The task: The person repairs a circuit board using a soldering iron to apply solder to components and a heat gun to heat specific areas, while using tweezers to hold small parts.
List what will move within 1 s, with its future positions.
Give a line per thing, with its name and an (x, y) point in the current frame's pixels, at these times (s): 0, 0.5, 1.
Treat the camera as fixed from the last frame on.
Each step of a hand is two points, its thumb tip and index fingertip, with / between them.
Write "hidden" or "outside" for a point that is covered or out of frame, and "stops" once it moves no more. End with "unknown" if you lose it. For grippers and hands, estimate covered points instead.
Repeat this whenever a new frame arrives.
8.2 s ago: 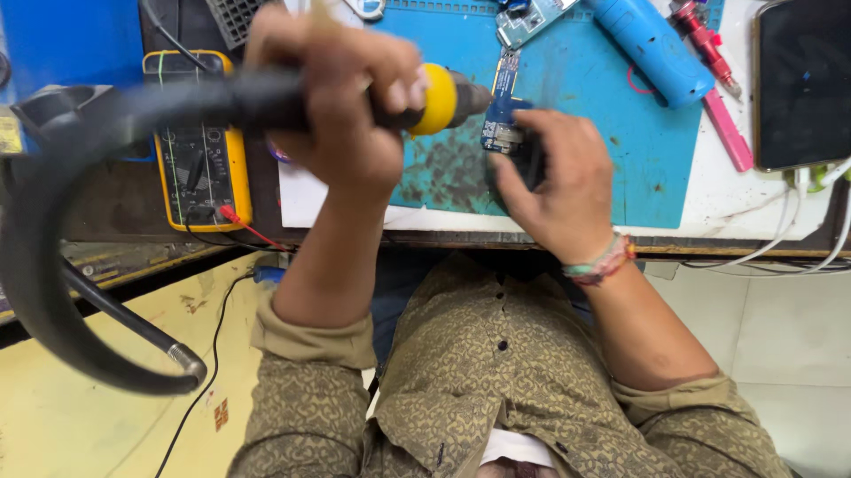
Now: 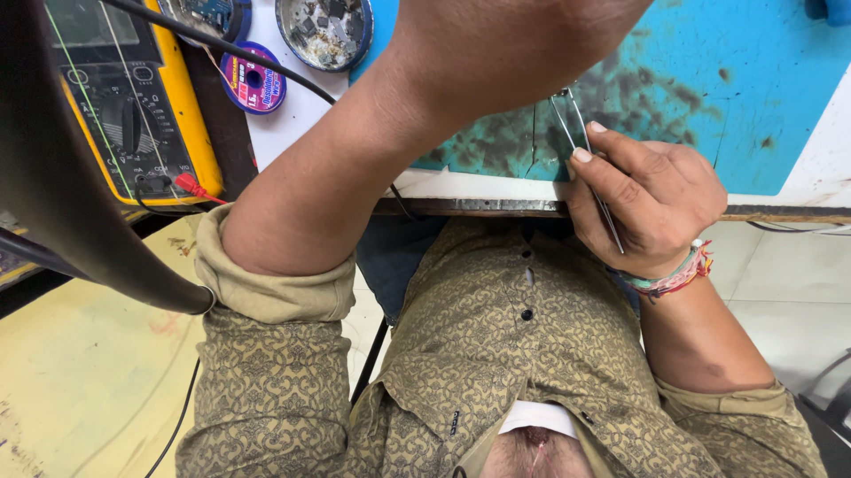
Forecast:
metal tweezers: (592, 175) (592, 175) (642, 167)
right hand: (575, 168)/(578, 154) (575, 165)/(579, 152) (621, 151)/(637, 141)

